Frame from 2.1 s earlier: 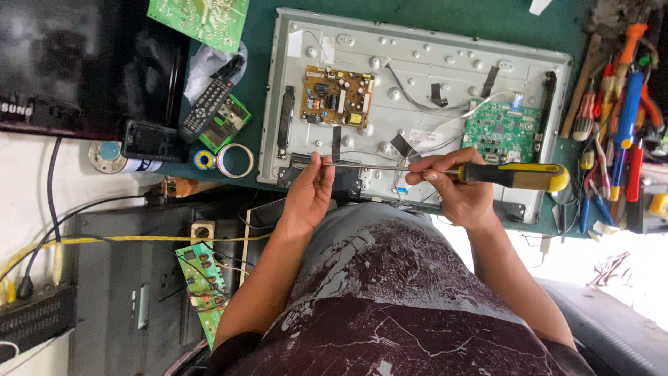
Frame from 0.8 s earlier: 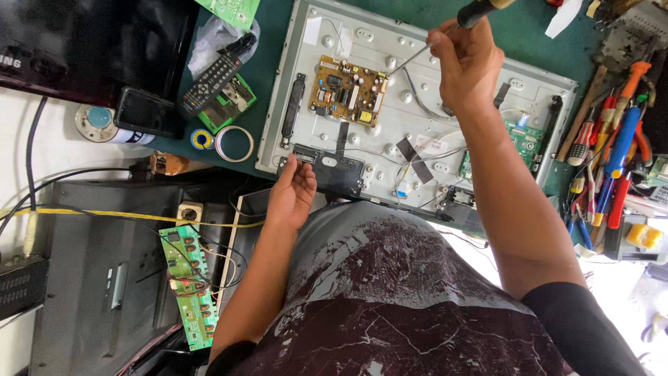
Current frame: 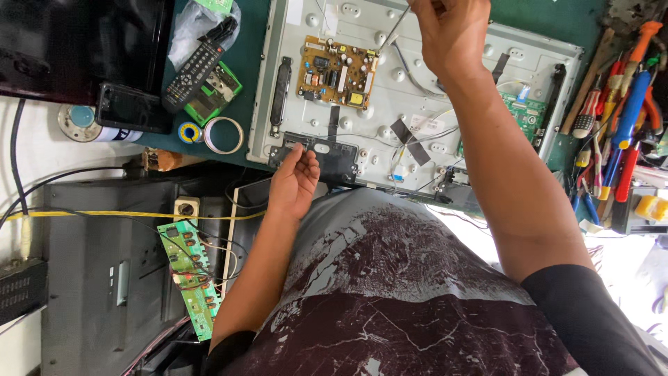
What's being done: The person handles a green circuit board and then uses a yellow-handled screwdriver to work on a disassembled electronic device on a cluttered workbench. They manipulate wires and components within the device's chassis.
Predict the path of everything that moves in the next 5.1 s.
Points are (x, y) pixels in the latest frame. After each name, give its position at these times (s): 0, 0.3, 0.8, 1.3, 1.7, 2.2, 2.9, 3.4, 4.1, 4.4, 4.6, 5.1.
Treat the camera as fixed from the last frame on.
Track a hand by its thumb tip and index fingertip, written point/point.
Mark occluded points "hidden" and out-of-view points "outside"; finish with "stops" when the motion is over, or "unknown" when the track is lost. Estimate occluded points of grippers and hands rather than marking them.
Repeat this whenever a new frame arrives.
yellow and black handled screwdriver: (402, 18) (411, 12) (402, 28) (410, 29) (432, 12) (438, 2) outside (467, 116) (467, 125) (457, 123) (452, 132) (429, 110)
left hand: (298, 149)/(301, 151) (303, 149)/(306, 152) (371, 142)/(370, 141) (396, 133)/(386, 135) (391, 132)/(393, 137) (358, 145)/(360, 149) (322, 148)/(320, 141) (308, 141)/(315, 134) (310, 140)/(312, 131) (305, 140)/(311, 134) stops
right hand: outside/(452, 17) (399, 3)/(419, 12) (415, 3)/(425, 30) (418, 8)/(428, 18) (420, 10)/(426, 17) outside outside (496, 110)/(500, 93) (494, 124)/(501, 109) (482, 123)/(491, 107) (475, 136)/(486, 114) (396, 119)/(404, 104)

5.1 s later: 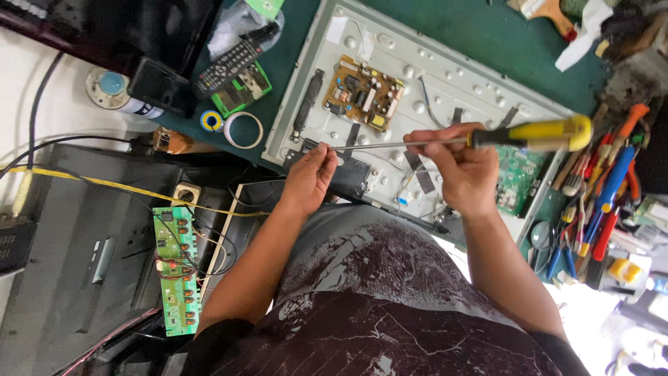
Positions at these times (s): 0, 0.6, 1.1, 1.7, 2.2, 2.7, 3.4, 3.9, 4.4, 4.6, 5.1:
yellow and black handled screwdriver: (459, 140) (391, 7) (374, 8) (358, 28) (352, 35) (352, 35) (358, 32) outside outside outside (461, 119)
left hand: (320, 147)/(327, 147) (299, 176)/(311, 160) (299, 180)/(309, 159) (298, 181)/(307, 161) (298, 183)/(307, 162) (295, 181)/(304, 164) (295, 180)/(303, 163) (297, 183)/(303, 163) (295, 177)/(301, 162) (295, 172)/(302, 160) (286, 162)/(296, 156)
right hand: (427, 142)/(436, 131) (378, 21)/(384, 14) (364, 17)/(374, 11) (357, 16)/(368, 21) (353, 11)/(377, 31) (361, 12)/(372, 28) (357, 10)/(374, 25) outside outside outside (433, 124)/(445, 107)

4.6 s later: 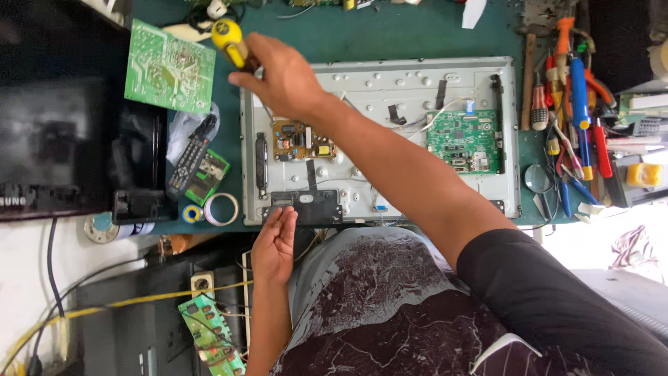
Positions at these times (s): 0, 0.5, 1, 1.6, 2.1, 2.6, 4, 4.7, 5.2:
yellow and black handled screwdriver: (248, 69) (352, 129) (448, 204) (467, 217) (443, 160) (374, 121) (370, 124) (355, 115) (356, 125)
left hand: (276, 225)/(280, 212) (268, 219)/(276, 210) (302, 195)/(307, 188) (320, 197)/(322, 194) (319, 196)/(324, 192) (294, 211)/(299, 205) (296, 199)/(302, 197) (296, 193)/(299, 190) (298, 189)/(301, 188)
right hand: (231, 77)/(251, 62) (330, 145)/(335, 127) (470, 207)/(466, 196) (482, 225)/(484, 210) (407, 169)/(411, 160) (360, 131)/(357, 128) (343, 132)/(352, 120) (356, 120)/(349, 95) (340, 135)/(357, 116)

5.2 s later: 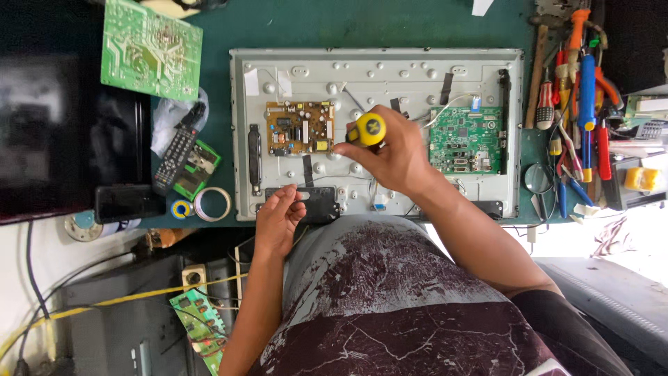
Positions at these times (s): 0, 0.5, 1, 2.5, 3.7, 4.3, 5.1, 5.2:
yellow and black handled screwdriver: (355, 136) (494, 222) (546, 247) (555, 241) (476, 222) (445, 213) (450, 217) (451, 217)
green circuit board with orange traces: hidden outside outside (382, 12) (374, 14) (298, 19) (324, 21) (327, 22)
left hand: (291, 190)/(294, 187) (316, 105)/(320, 109) outside (354, 46)/(339, 38) (295, 133)/(271, 113) (247, 140)/(218, 125) (259, 143)/(230, 134) (261, 144)/(231, 138)
right hand: (338, 146)/(357, 126) (513, 247)/(501, 223) (530, 278)/(548, 255) (549, 262)/(559, 245) (477, 241)/(481, 224) (448, 236)/(450, 218) (452, 239)/(456, 221) (453, 240)/(457, 221)

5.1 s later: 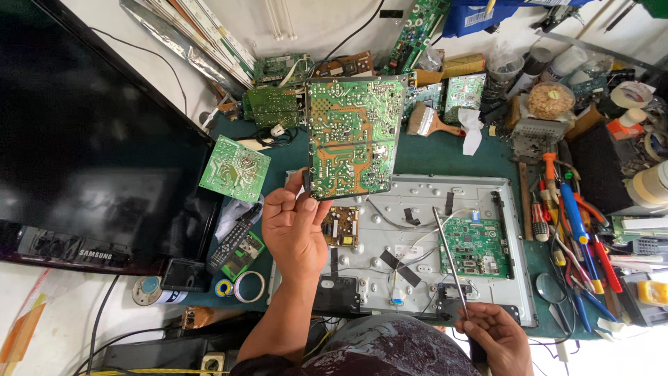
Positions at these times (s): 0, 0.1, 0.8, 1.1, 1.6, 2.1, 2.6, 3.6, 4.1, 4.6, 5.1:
yellow and black handled screwdriver: (462, 303) (463, 303) (467, 305) (476, 304) (477, 300) (482, 296) (478, 289) stops
green circuit board with orange traces: (355, 138) (356, 138) (359, 139) (360, 149) (346, 161) (346, 162) (339, 163) (346, 166) stops
left hand: (310, 204)/(293, 199) (312, 205)/(293, 201) (314, 210)/(296, 207) (321, 208)/(312, 189) (327, 196)/(320, 195) (331, 194)/(322, 193) (326, 195)/(318, 195) (331, 192)/(322, 192) stops
right hand: (467, 325)/(469, 307) (467, 326)/(469, 308) (472, 326)/(473, 311) (476, 328)/(483, 314) (479, 325)/(486, 311) (486, 320)/(489, 306) stops

